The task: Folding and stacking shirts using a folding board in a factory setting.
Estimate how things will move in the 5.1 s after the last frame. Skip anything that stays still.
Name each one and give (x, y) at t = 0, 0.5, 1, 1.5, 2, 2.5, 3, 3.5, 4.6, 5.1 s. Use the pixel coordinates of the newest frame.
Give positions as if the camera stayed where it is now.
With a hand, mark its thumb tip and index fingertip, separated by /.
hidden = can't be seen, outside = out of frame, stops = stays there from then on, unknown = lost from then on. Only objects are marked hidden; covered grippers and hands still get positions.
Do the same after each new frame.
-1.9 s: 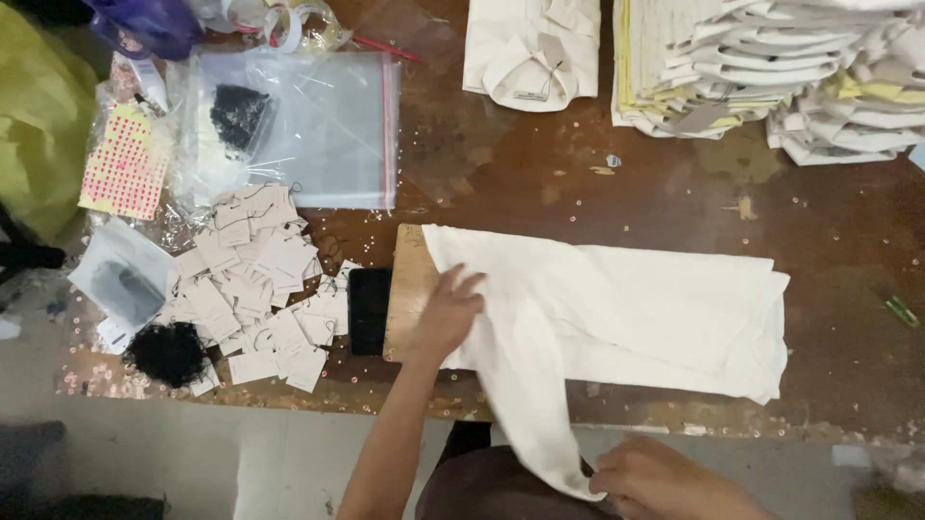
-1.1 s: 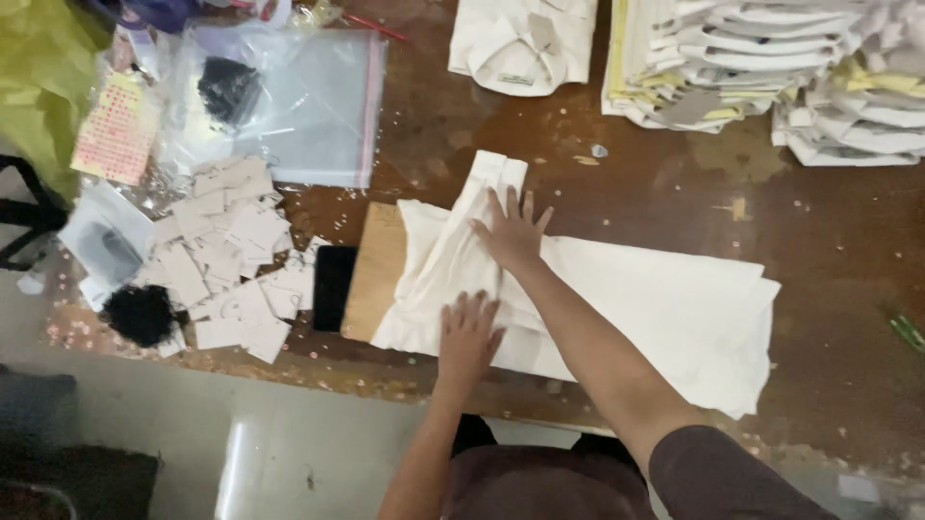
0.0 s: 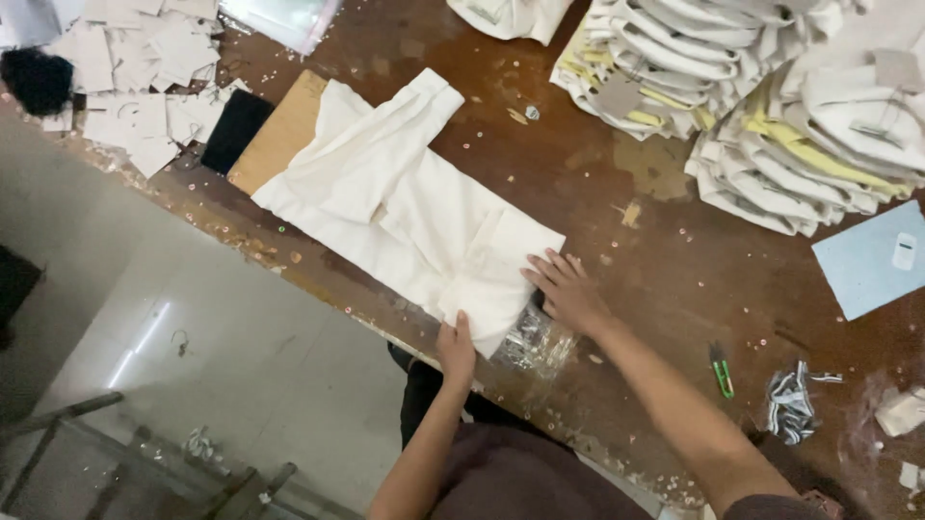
cream long-sleeved shirt: (412, 224) (369, 187) (349, 170) (377, 212) (378, 206) (387, 198) (349, 164) (359, 166) (359, 166) (370, 153)
wooden folding board: (282, 133) (282, 133) (282, 133) (414, 263) (453, 254) (583, 275) (582, 255) stops
paper hang tag with black string: hidden hidden hidden hidden hidden hidden hidden (149, 9) (334, 263) (414, 294)
left hand: (456, 312)/(453, 314) (358, 240)/(348, 227) (233, 168)/(236, 191) (300, 280)/(306, 272) (329, 266)/(325, 264) (340, 253)/(338, 262) (220, 116)/(213, 115) (203, 43)/(188, 31) (332, 269)/(336, 260) (361, 228)/(364, 219)
right hand: (545, 295)/(524, 271) (369, 180)/(364, 181) (343, 110)/(367, 97) (423, 167)/(415, 165) (421, 276)/(422, 285) (608, 310)/(634, 321) (289, 179)/(311, 153) (301, 172)/(321, 147) (416, 230)/(411, 240) (367, 241)/(370, 240)

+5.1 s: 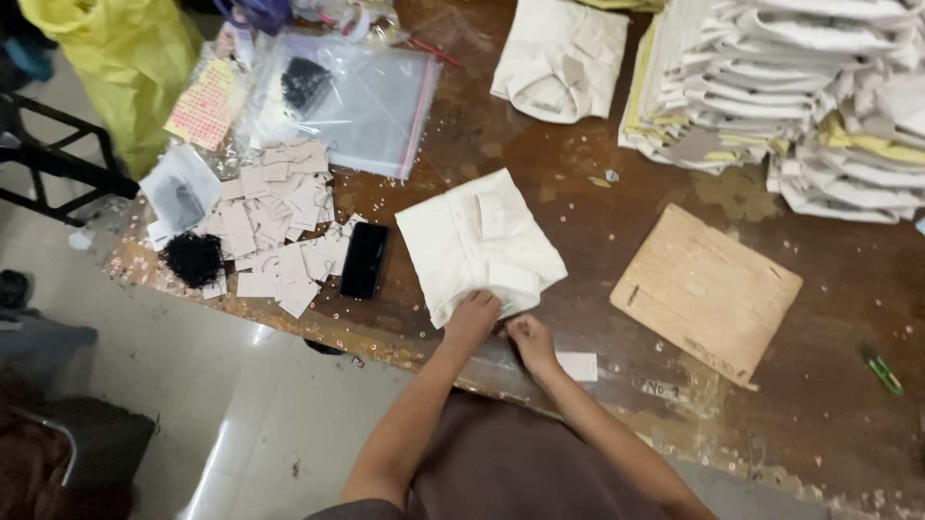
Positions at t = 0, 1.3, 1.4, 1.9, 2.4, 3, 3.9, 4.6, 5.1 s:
cream long-sleeved shirt: (480, 248) (483, 251) (481, 254) (480, 252) (478, 253) (479, 252) outside outside outside
paper hang tag with black string: (575, 367) hidden hidden (506, 345) (503, 339) (471, 262) outside outside outside
left hand: (496, 317)/(495, 308) (504, 309)/(509, 293) (507, 315)/(515, 298) (503, 311)/(515, 299) (507, 308)/(501, 298) (457, 296)/(429, 302) outside outside (682, 76)/(662, 65)
right hand: (510, 328)/(508, 326) (528, 338)/(524, 333) (525, 328)/(522, 326) (512, 318)/(510, 313) (512, 319)/(517, 316) (476, 225)/(489, 214) outside outside (915, 94)/outside

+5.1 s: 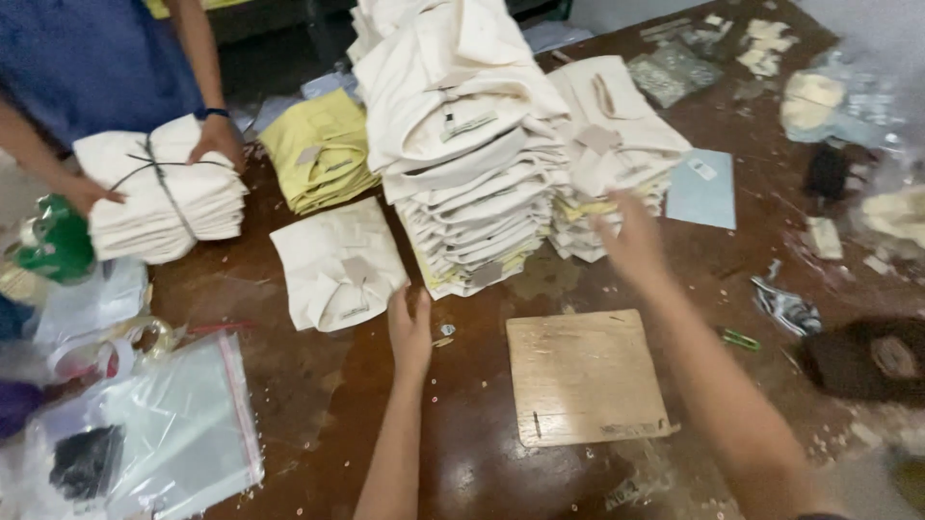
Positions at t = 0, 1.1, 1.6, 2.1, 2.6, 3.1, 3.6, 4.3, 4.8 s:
cream long-sleeved shirt: hidden hidden hidden hidden outside outside (487, 477) (472, 438) (488, 426)
left hand: (428, 291)/(410, 278) outside unknown
right hand: (590, 219)/(605, 195) outside unknown

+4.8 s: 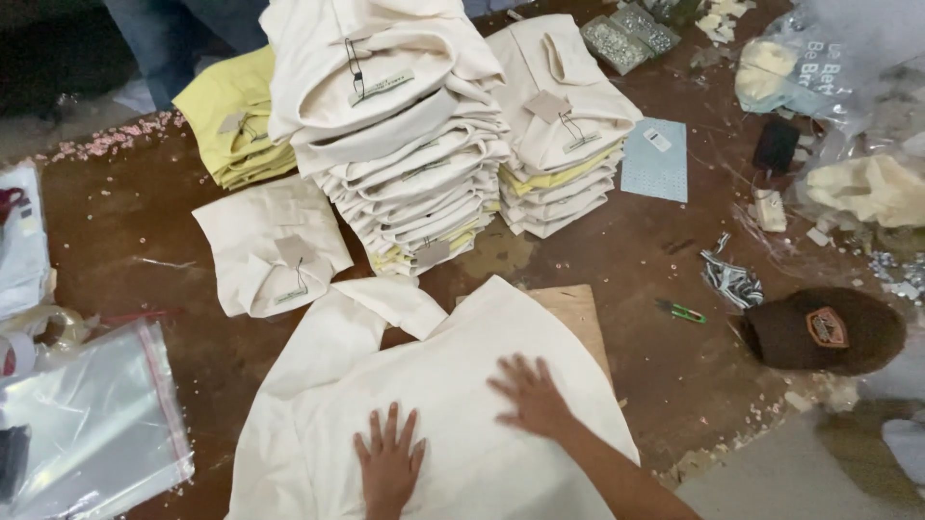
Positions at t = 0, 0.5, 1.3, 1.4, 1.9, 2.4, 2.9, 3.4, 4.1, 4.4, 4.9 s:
cream long-sleeved shirt: (441, 419) (433, 451) (433, 451) (433, 451) (433, 451) (433, 451) (447, 502) (439, 451) (418, 445) (428, 433) (427, 424)
wooden folding board: (571, 325) (535, 305) (493, 409) (489, 395) outside outside stops
left hand: (424, 442)/(414, 412) (455, 419)/(444, 387) outside/(310, 503) outside outside outside outside outside outside outside (272, 390)/(242, 382)
right hand: (496, 417)/(489, 381) (561, 339)/(569, 355) (571, 395)/(568, 398) (565, 386)/(564, 384) outside/(389, 511) outside outside (594, 484)/(633, 479) (337, 434)/(358, 412) (524, 447)/(514, 436) (460, 294)/(455, 271)

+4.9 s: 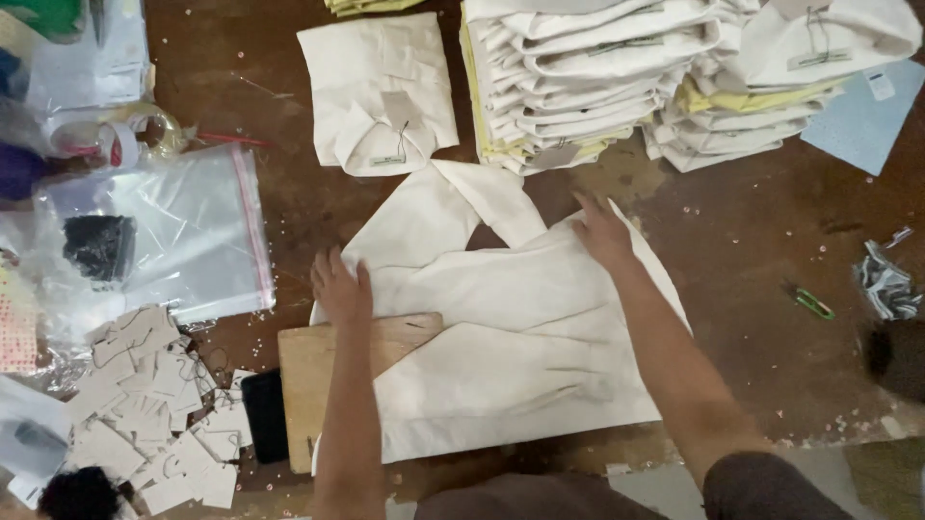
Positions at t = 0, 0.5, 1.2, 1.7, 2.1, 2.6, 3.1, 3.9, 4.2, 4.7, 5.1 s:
cream long-sleeved shirt: (499, 339) (498, 395) (483, 417) (490, 407) (501, 399) (515, 387) (509, 381) (484, 406) (445, 406) (371, 409) (361, 413)
wooden folding board: (340, 378) (340, 378) (340, 378) (340, 378) (340, 378) (340, 378) (340, 378) (340, 378) (340, 378) (340, 378) (311, 408)
left hand: (361, 266)/(335, 251) (372, 423)/(366, 405) (361, 419)/(357, 422) (372, 439)/(363, 413) (469, 430)/(456, 404) (590, 371)/(566, 345) (644, 396)/(648, 368) (589, 440)/(584, 417) (623, 475)/(550, 435) (325, 490)/(332, 482) (319, 500)/(315, 502)
right hand: (576, 221)/(576, 194) (616, 379)/(622, 359) outside (382, 375)/(381, 341) (432, 370)/(426, 336) (646, 342)/(645, 305) (666, 345)/(658, 316) (644, 381)/(611, 388) (559, 381)/(545, 386) (310, 386)/(299, 381) (377, 361)/(365, 341)

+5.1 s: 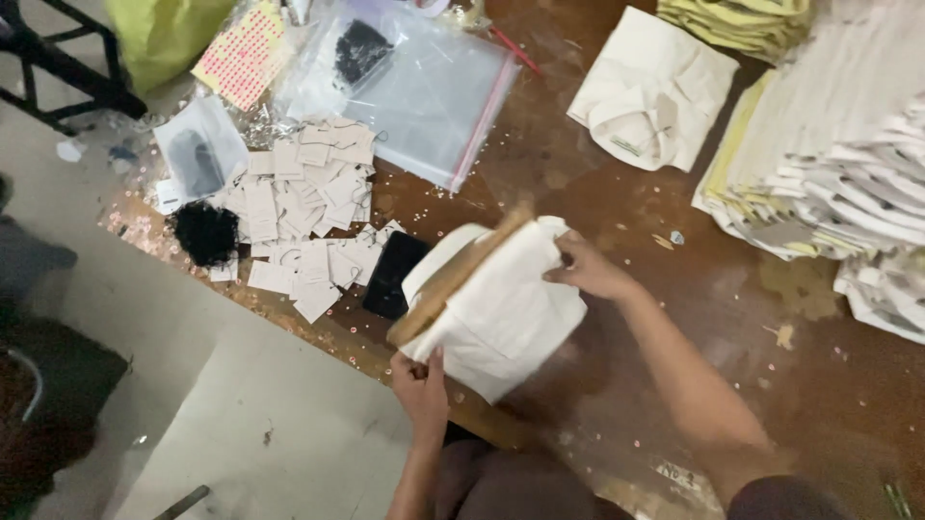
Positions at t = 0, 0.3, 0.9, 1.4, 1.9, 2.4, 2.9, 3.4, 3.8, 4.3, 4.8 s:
cream long-sleeved shirt: (499, 306) (566, 326) (578, 334) (576, 302) (536, 303) (513, 260) (517, 259) (517, 259) (517, 259) (521, 259) (524, 264)
wooden folding board: (462, 274) (635, 400) (622, 381) (723, 462) (773, 449) stops
paper hang tag with black string: hidden hidden hidden hidden hidden hidden (352, 181) (510, 323) (529, 367) (570, 393) (557, 387)
left hand: (434, 349)/(422, 349) (508, 415)/(518, 408) (553, 389)/(526, 374) (550, 356)/(521, 346) (486, 342)/(481, 348) (323, 251)/(307, 241) (358, 196)/(346, 176) (511, 315)/(511, 304) (551, 357)/(541, 350) (521, 339)/(522, 334) (526, 339)/(529, 336)
right hand: (545, 274)/(540, 254) (652, 314)/(633, 303) (600, 405)/(599, 401) outside (505, 370)/(510, 336) (463, 310)/(476, 283) (464, 306)/(477, 278) (482, 335)/(509, 292) (625, 359)/(615, 356) (529, 361)/(527, 354) (522, 352)/(516, 342)

